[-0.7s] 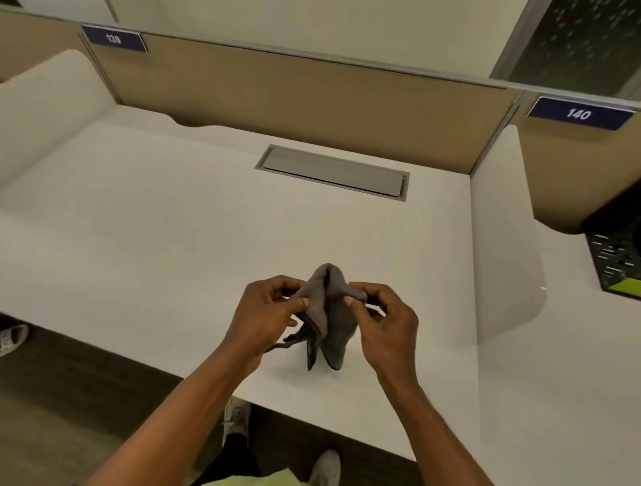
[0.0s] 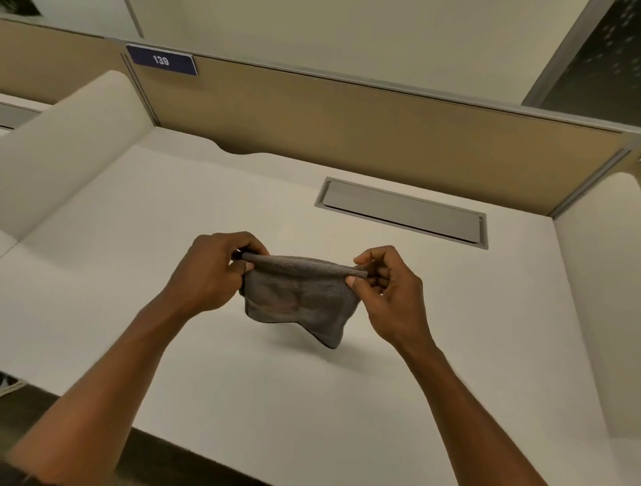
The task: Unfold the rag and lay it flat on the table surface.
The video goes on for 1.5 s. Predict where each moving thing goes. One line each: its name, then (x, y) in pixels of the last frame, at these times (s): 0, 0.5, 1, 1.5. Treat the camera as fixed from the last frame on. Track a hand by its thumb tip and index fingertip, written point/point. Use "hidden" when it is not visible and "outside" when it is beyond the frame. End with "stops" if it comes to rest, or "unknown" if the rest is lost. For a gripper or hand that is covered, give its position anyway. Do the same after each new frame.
gray rag with black trim: (302, 296) (263, 238) (280, 229) (283, 230)
left hand: (246, 265)/(268, 262) (224, 204)/(239, 204) (263, 228)/(267, 202) (270, 241)/(269, 210)
right hand: (355, 280)/(361, 266) (309, 224)/(301, 220) (299, 240)/(304, 220) (288, 251)/(301, 227)

